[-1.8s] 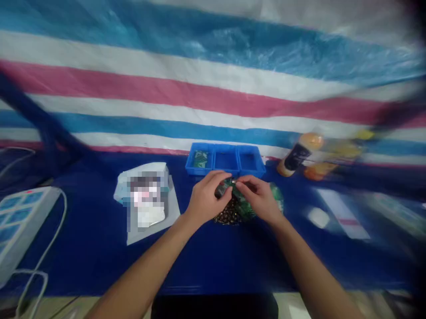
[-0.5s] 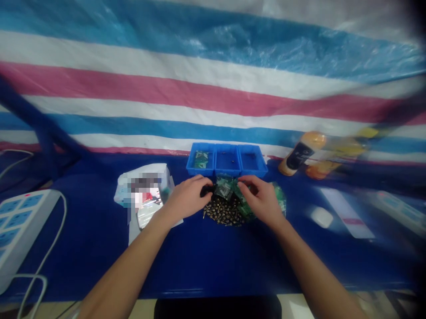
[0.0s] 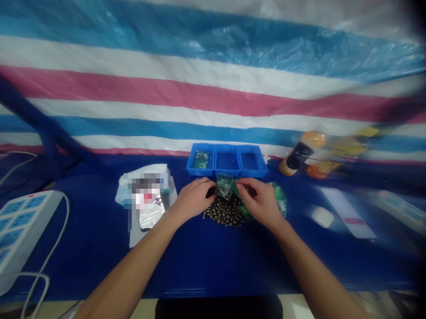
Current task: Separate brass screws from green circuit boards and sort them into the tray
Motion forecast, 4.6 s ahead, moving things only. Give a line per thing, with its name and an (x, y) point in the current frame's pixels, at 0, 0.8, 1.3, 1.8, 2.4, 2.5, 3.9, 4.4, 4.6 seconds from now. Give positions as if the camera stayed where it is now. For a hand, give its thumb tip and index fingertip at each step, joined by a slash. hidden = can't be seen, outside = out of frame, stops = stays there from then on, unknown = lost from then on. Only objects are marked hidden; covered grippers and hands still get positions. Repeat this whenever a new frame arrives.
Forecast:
left hand: (214, 195)/(218, 187) (212, 190)/(214, 192) (210, 186)/(214, 185) (216, 182)/(217, 181) (224, 185)/(222, 185) (222, 184)/(221, 183) (217, 186)/(218, 186) (225, 190)/(224, 187) (225, 190)/(224, 186)
right hand: (240, 186)/(237, 185) (239, 187)/(235, 186) (239, 188)/(235, 187) (228, 196)/(226, 188) (228, 194)/(225, 193) (229, 194)/(225, 193) (258, 170)/(256, 170) (230, 195)/(225, 187) (229, 195)/(225, 192)

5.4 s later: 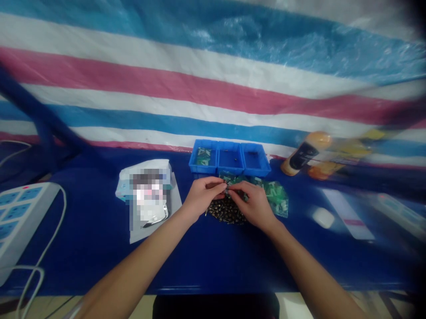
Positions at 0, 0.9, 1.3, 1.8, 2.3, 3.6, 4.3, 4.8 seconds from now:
left hand: (228, 185)/(226, 184) (223, 186)/(221, 184) (224, 186)/(221, 185) (221, 182)/(217, 181) (221, 182)/(217, 180) (225, 183)/(222, 182) (225, 183)/(222, 183) (231, 193)/(231, 192)
right hand: (232, 192)/(228, 192) (234, 192)/(230, 191) (241, 184)/(238, 183) (252, 174)/(253, 189) (258, 170)/(256, 173) (251, 176)/(256, 191) (272, 165)/(266, 172) (236, 190)/(240, 189)

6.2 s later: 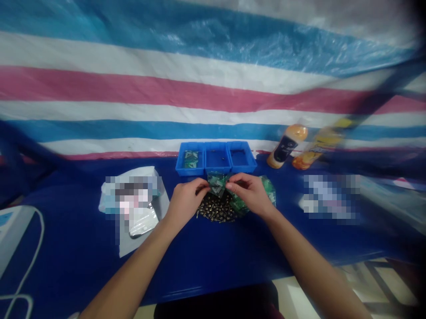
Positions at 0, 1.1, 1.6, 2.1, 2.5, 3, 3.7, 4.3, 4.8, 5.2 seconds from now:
left hand: (208, 189)/(210, 188) (208, 187)/(210, 188) (218, 191)/(216, 189) (216, 189)/(213, 187) (206, 184)/(205, 183) (203, 185)/(207, 182) (197, 185)/(206, 179) (200, 182)/(203, 171) (203, 183)/(207, 182) (204, 185)/(207, 184)
right hand: (226, 186)/(229, 186) (245, 167)/(246, 162) (218, 196)/(218, 193) (222, 190)/(221, 189) (224, 188)/(224, 188) (229, 181)/(235, 195) (224, 188)/(226, 187) stops

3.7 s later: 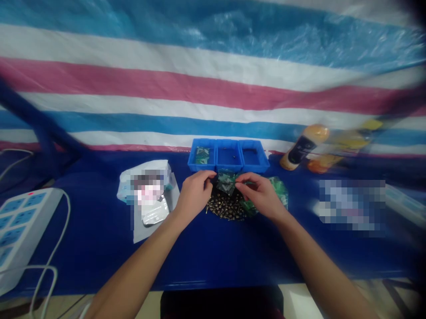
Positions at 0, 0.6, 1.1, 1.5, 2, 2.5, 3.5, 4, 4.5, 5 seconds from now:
left hand: (208, 181)/(218, 175) (211, 178)/(215, 167) (215, 179)/(218, 179) (215, 181)/(218, 180) (214, 181)/(217, 179) (213, 180)/(216, 179) (212, 182)/(216, 179) (212, 181)/(216, 179) (211, 181)/(215, 180) (217, 182)/(221, 181)
right hand: (236, 185)/(237, 184) (237, 184)/(237, 184) (236, 184)/(237, 183) (238, 184)/(238, 184) (238, 184)/(239, 184) (237, 184)/(239, 184) (237, 185)/(238, 184) (239, 182)/(240, 186) (261, 166)/(262, 178) (237, 182)/(234, 180)

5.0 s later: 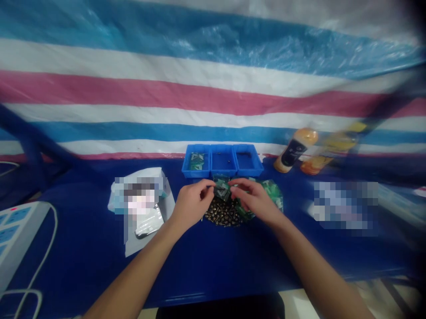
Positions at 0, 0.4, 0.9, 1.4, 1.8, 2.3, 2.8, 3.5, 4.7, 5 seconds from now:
small green circuit board in clear bag: hidden (217, 195) (213, 195) (212, 196) (209, 192) (216, 193) (218, 190) (218, 195) (217, 193) (213, 195)
left hand: (212, 189)/(215, 187) (217, 194)/(222, 190) (220, 193)/(223, 189) (217, 192)/(221, 190) (210, 193)/(214, 187) (217, 193)/(220, 188) (223, 194)/(222, 185) (221, 195)/(224, 191) (221, 195)/(223, 187) (220, 194)/(224, 187)
right hand: (232, 188)/(228, 186) (224, 199)/(222, 202) (240, 181)/(241, 187) (252, 171)/(246, 174) (237, 183)/(235, 182) (227, 190)/(224, 190) (231, 189)/(232, 188) (229, 188)/(230, 198) (231, 191)/(231, 190) (243, 177)/(246, 192)

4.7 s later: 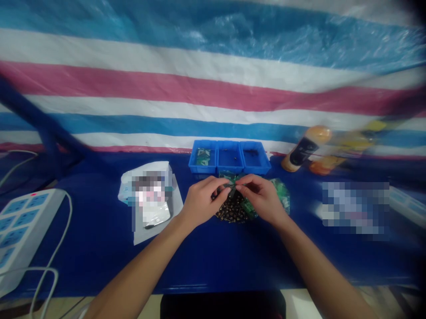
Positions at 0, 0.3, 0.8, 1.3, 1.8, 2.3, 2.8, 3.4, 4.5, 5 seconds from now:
small green circuit board in clear bag: (224, 189) (219, 190) (220, 192) (218, 194) (218, 191) (221, 188) (229, 184) (233, 189) (205, 149) (205, 150)
left hand: (227, 191)/(230, 183) (227, 190)/(230, 183) (226, 190)/(230, 185) (222, 194)/(226, 187) (222, 191)/(225, 185) (226, 190)/(227, 183) (230, 188)/(226, 195) (232, 192)/(234, 185) (211, 153)/(214, 154) (202, 234)/(206, 222)
right hand: (237, 187)/(237, 186) (250, 173)/(252, 189) (261, 167)/(259, 169) (242, 192)/(244, 181) (248, 190)/(247, 180) (260, 175)/(256, 172) (239, 185)/(242, 173) (232, 197)/(236, 201) (288, 209)/(284, 206) (280, 220)/(277, 217)

